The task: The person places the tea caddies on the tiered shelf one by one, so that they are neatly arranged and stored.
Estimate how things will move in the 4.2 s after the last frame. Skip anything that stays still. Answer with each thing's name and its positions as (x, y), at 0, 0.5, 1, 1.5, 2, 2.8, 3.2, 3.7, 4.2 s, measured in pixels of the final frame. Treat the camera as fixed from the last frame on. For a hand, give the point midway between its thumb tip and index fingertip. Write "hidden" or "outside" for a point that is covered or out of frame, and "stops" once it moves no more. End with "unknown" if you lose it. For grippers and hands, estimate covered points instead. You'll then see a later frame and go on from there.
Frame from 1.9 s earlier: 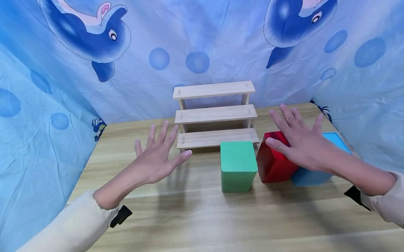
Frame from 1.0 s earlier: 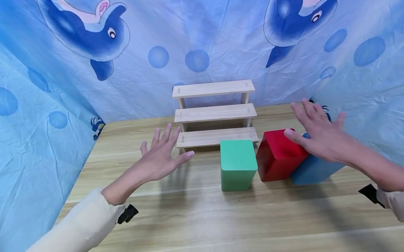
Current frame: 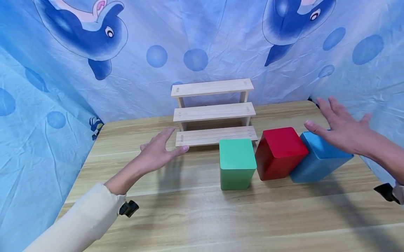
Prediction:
blue tea caddy: (320, 157) (320, 157) (320, 157) (320, 157) (320, 157) (320, 157) (320, 157) (320, 157) (312, 151)
left hand: (177, 136) (174, 136) (172, 134) (169, 134) (168, 136) (172, 138) stops
right hand: (314, 109) (323, 106) (326, 110) (328, 117) (332, 125) (331, 131) (331, 135) (328, 138) (331, 143)

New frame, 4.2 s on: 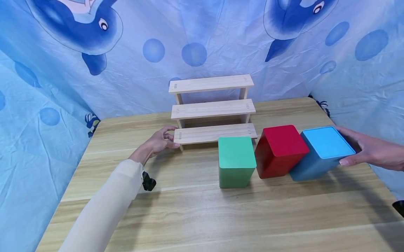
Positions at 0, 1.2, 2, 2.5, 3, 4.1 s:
blue tea caddy: (321, 153) (324, 149) (340, 126) hidden hidden (296, 78)
right hand: (333, 141) (335, 136) (352, 109) unknown

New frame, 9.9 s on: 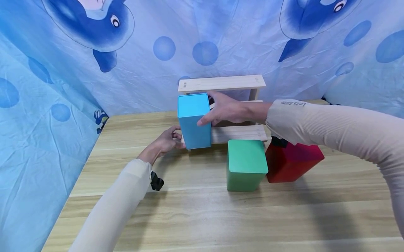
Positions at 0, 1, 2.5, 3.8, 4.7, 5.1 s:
right hand: (197, 106) (198, 106) (222, 95) (275, 97) (296, 106) (303, 117)

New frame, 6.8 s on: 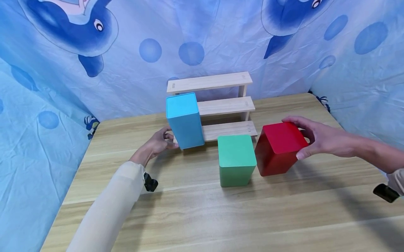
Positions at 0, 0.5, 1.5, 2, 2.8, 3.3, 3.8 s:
red tea caddy: (281, 149) (281, 149) (284, 138) (288, 127) (280, 112) (266, 101) (252, 100)
right hand: (288, 139) (287, 140) (296, 126) (301, 115) (293, 97) (277, 87) (261, 84)

